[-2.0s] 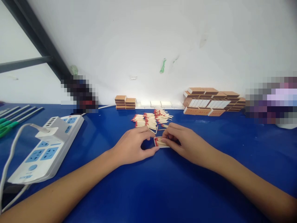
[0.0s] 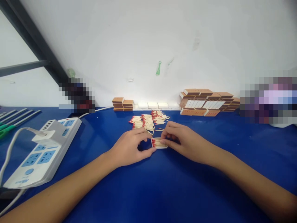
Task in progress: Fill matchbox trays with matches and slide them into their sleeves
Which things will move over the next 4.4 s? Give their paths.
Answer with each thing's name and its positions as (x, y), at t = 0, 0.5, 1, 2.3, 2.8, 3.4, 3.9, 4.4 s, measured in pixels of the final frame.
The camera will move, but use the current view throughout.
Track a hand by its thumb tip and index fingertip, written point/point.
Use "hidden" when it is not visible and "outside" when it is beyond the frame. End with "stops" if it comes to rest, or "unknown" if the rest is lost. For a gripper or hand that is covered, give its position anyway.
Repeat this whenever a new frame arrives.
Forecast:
red-tipped match: (159, 130) (160, 130) (161, 132) (158, 139) hidden hidden hidden hidden
right hand: (162, 139)/(163, 143) (163, 130)/(162, 129) (164, 131)/(166, 133) (162, 138)/(163, 142) (162, 141)/(162, 143) (162, 141)/(164, 144) (161, 141)/(164, 144) (163, 132)/(164, 134)

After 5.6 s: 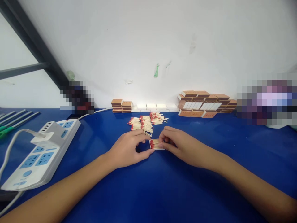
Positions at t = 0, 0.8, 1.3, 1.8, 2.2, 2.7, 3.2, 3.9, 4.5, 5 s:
white matchbox tray filled with matches: (157, 144) (157, 145) (156, 143) (158, 141) (160, 141) (159, 142) (159, 141) (157, 138) (155, 130) (156, 133)
brown matchbox sleeve: (222, 96) (222, 96) (222, 96) (222, 96) (222, 96) (222, 96) (221, 95) (173, 128) (168, 127) (163, 132)
left hand: (152, 150)/(152, 142) (153, 150)/(153, 141) (151, 150)/(152, 141) (128, 107)/(128, 101) (153, 133)/(151, 125) (156, 148)/(154, 136) (156, 148)/(154, 138) (155, 144)/(154, 135) (153, 137)/(152, 126) (157, 144)/(156, 128)
right hand: (160, 143)/(162, 146) (158, 141)/(162, 144) (159, 144)/(161, 139) (163, 147)/(164, 140) (179, 119)/(181, 122) (236, 93)/(234, 94) (222, 96)/(225, 99) (175, 122)/(180, 133) (173, 125)/(169, 119) (170, 129)/(160, 122)

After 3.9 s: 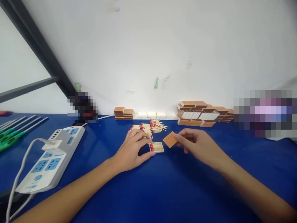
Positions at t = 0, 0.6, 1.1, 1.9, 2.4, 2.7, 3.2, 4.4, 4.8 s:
white matchbox tray filled with matches: (156, 147) (155, 140) (155, 144) hidden hidden hidden hidden hidden hidden
brown matchbox sleeve: (170, 140) (167, 138) (162, 142) (159, 154) (150, 136) (129, 110) hidden (128, 109) (128, 109)
white matchbox tray: (152, 114) (152, 114) (152, 114) (152, 114) (152, 114) (152, 114) (152, 114) (159, 164) (159, 164)
left hand: (155, 154)/(154, 144) (152, 147)/(151, 136) (156, 154)/(155, 139) (161, 168)/(160, 144) (147, 141)/(146, 129) (129, 113)/(127, 107) (137, 114)/(139, 113) (161, 173)/(165, 157) (155, 174)/(156, 162)
right hand: (172, 134)/(178, 144) (171, 137)/(168, 129) (168, 141)/(159, 132) (161, 157)/(153, 141) (162, 153)/(158, 136) (165, 149)/(160, 139) (167, 148)/(163, 147) (172, 139)/(169, 141) (170, 140)/(168, 142)

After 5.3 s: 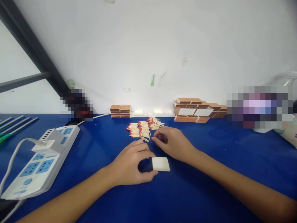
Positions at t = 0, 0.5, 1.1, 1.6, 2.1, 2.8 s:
white matchbox tray: (161, 164) (161, 166) (162, 164) (160, 161) (154, 150) (157, 155)
small bunch of red-tipped matches: hidden hidden (145, 136) (145, 136) (148, 135) (155, 156)
left hand: (156, 173)/(158, 161) (156, 174)/(158, 162) (156, 171)/(158, 160) (155, 168)/(157, 157) (150, 156)/(151, 149) (153, 161)/(153, 153)
right hand: (154, 137)/(157, 140) (140, 136)/(149, 135) (146, 137)/(150, 139) (146, 137)/(152, 140) (151, 134)/(154, 136) (161, 155)/(161, 156)

